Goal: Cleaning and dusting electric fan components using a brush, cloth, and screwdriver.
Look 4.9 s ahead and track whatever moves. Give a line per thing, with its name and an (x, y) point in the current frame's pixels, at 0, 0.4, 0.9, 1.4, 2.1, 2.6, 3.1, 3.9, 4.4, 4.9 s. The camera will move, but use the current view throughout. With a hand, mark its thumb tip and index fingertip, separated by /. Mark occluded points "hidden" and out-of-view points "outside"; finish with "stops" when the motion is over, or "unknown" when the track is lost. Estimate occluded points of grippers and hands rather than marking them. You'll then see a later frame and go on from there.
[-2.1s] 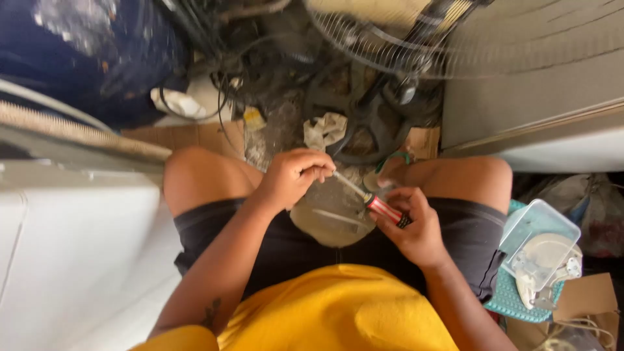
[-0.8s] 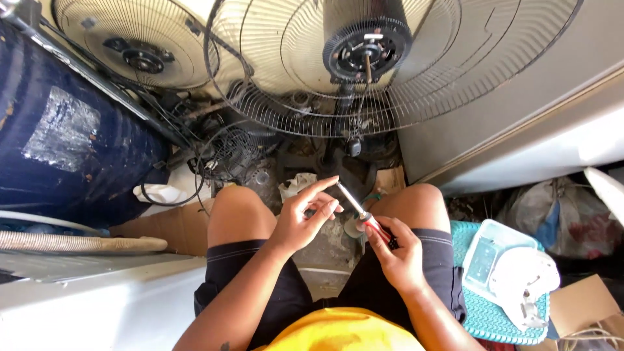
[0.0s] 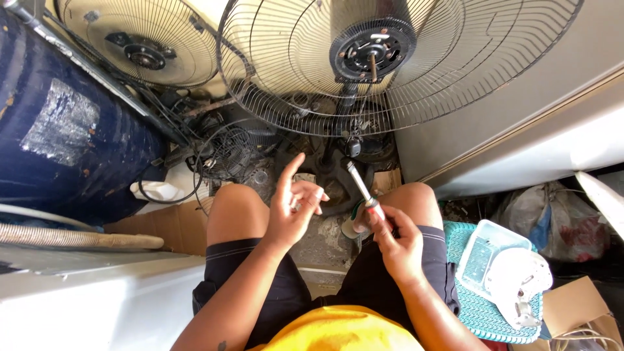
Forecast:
screwdriver with stars-and-stripes handle: (373, 208) (405, 134) (410, 118) (410, 113) (413, 108) stops
left hand: (318, 193)/(301, 155) (268, 119)/(220, 112) (256, 115)/(256, 104) (256, 109)/(258, 97) (261, 112)/(263, 102) stops
right hand: (372, 217)/(374, 210) (398, 147)/(408, 139) (401, 130)/(415, 124) (403, 125)/(411, 120) (425, 101)/(401, 107) (424, 97)/(398, 110) (432, 83)/(408, 112) (425, 98)/(408, 114) (428, 98)/(407, 111) (425, 95)/(400, 105)

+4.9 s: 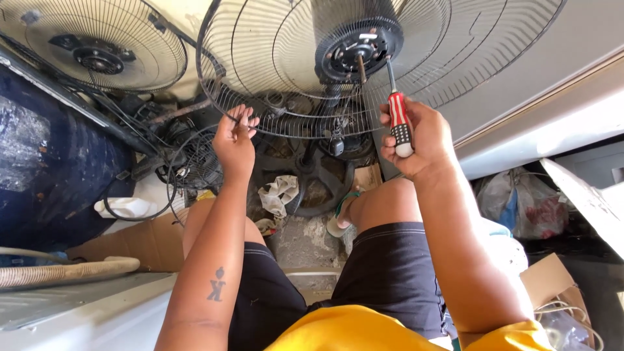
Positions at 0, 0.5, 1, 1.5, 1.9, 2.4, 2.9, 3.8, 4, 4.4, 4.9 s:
screwdriver with stars-and-stripes handle: (397, 105) (394, 106) (397, 107) (397, 108) (397, 109) (396, 106) (402, 106) (397, 106) (399, 108) (398, 110) (360, 187)
right hand: (411, 94)/(385, 105) (409, 87)/(386, 110) (398, 93)/(391, 109) (397, 92)/(389, 109) (413, 81)/(391, 110) (396, 93)/(393, 112) (395, 104)/(406, 120) (412, 95)/(392, 114) (413, 99)/(393, 118) (413, 101)/(392, 115) (364, 180)/(352, 194)

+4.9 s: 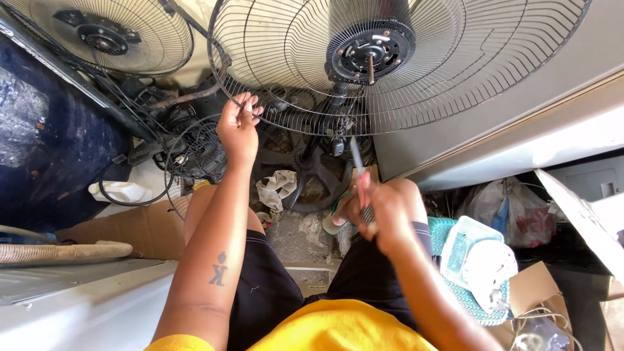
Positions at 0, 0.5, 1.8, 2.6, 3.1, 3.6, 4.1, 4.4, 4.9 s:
screwdriver with stars-and-stripes handle: (363, 183) (409, 183) (433, 248) (376, 233) (394, 231) (385, 224) stops
left hand: (247, 104)/(248, 93) (245, 105)/(245, 93) (221, 143)/(216, 133) (188, 176)/(186, 169) (176, 179)/(177, 170) stops
right hand: (367, 177)/(354, 189) (404, 196)/(408, 186) (427, 250)/(417, 240) (374, 249)/(379, 231) (390, 240)/(388, 227) (384, 245)/(381, 218) (391, 232)/(381, 220) stops

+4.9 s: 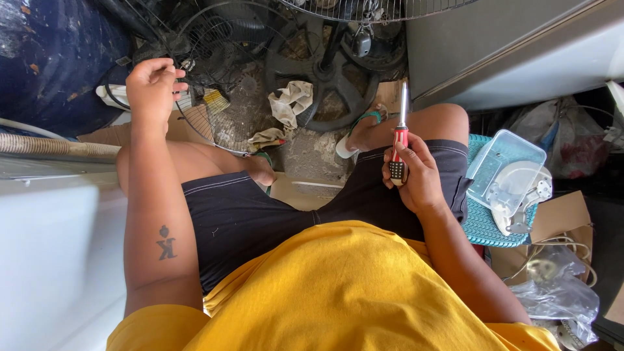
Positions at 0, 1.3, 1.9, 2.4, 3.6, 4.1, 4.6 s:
screwdriver with stars-and-stripes handle: (401, 137) (374, 188) (391, 230) (413, 223) (391, 81) (540, 181) (481, 198)
dirty white cloth: (291, 101) (291, 101) (291, 141) (307, 174) (373, 89) (356, 106) (342, 93)
wooden paintbrush with red tip: (266, 138) (268, 135) (302, 171) (319, 170) (356, 88) (331, 87) (318, 77)
left hand: (170, 69)/(171, 62) (272, 151)/(266, 138) (293, 158)/(294, 155) (315, 174)/(314, 177) (365, 88)/(368, 85) (339, 78)/(335, 86) (319, 65)/(315, 73)
right hand: (403, 145)/(396, 130) (385, 201)/(385, 193) (348, 156)/(335, 167) (359, 173)/(352, 182) (364, 111)/(374, 101) (528, 182)/(515, 174) (472, 192)/(476, 204)

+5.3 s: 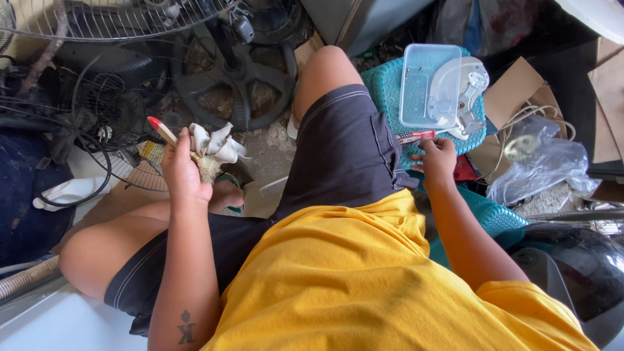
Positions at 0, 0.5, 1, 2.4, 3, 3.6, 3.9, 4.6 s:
dirty white cloth: (217, 143) (221, 132) (224, 136) (219, 133) (218, 135) (217, 136) (222, 132) (241, 150)
wooden paintbrush with red tip: (178, 145) (183, 136) (187, 137) (181, 137) (181, 138) (178, 134) (195, 133) (212, 125)
white three-armed fan blade hub: (469, 98) (457, 80) (440, 93) (431, 72) (412, 74) (211, 73) (170, 155) (183, 163)
left hand: (182, 129)/(184, 137) (186, 127)/(192, 126) (192, 129)/(202, 129) (187, 128)/(194, 130) (186, 128)/(194, 132) (190, 123)/(199, 130) (205, 125)/(217, 131) (224, 132)/(224, 122)
right hand: (428, 139)/(434, 141) (464, 116)/(484, 101) (465, 112)/(482, 95) (453, 78)/(462, 70) (458, 82)/(462, 69) (275, 80)/(286, 81) (227, 143)/(213, 117) (227, 158)/(223, 142)

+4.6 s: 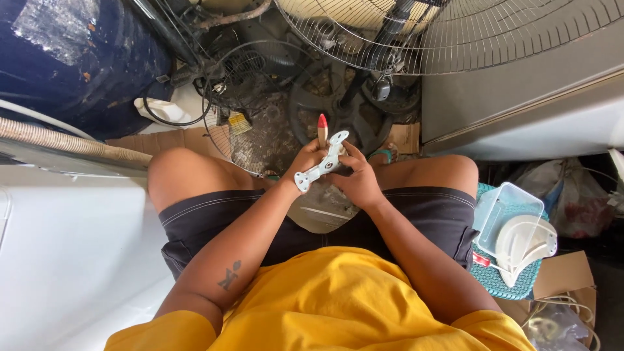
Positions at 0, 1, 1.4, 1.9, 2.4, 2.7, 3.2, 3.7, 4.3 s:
dirty white cloth: (337, 175) (343, 171) (339, 178) (344, 177) (355, 156) (354, 141) (357, 137) (379, 151) (343, 141)
wooden paintbrush with red tip: (323, 139) (282, 116) (300, 119) (301, 119) (276, 123) (305, 136) (294, 134) (303, 133) (304, 134)
white three-armed fan blade hub: (326, 164) (348, 138) (334, 142) (332, 136) (308, 123) (333, 134) (326, 138) (329, 133) (330, 138)
left hand: (327, 151)/(332, 144) (298, 121)/(297, 113) (325, 144)/(309, 107) (330, 142)/(317, 115) (310, 129)/(292, 118) (332, 146)/(319, 136) (324, 140)/(308, 134) (324, 146)/(317, 137) (322, 154)/(321, 136)
right hand: (323, 173)/(328, 159) (344, 153)/(363, 139) (335, 164)/(355, 134) (345, 165)/(350, 154) (358, 157)/(356, 157) (338, 150)/(357, 145) (361, 149)/(370, 140) (384, 144)/(392, 127) (346, 155)/(348, 130)

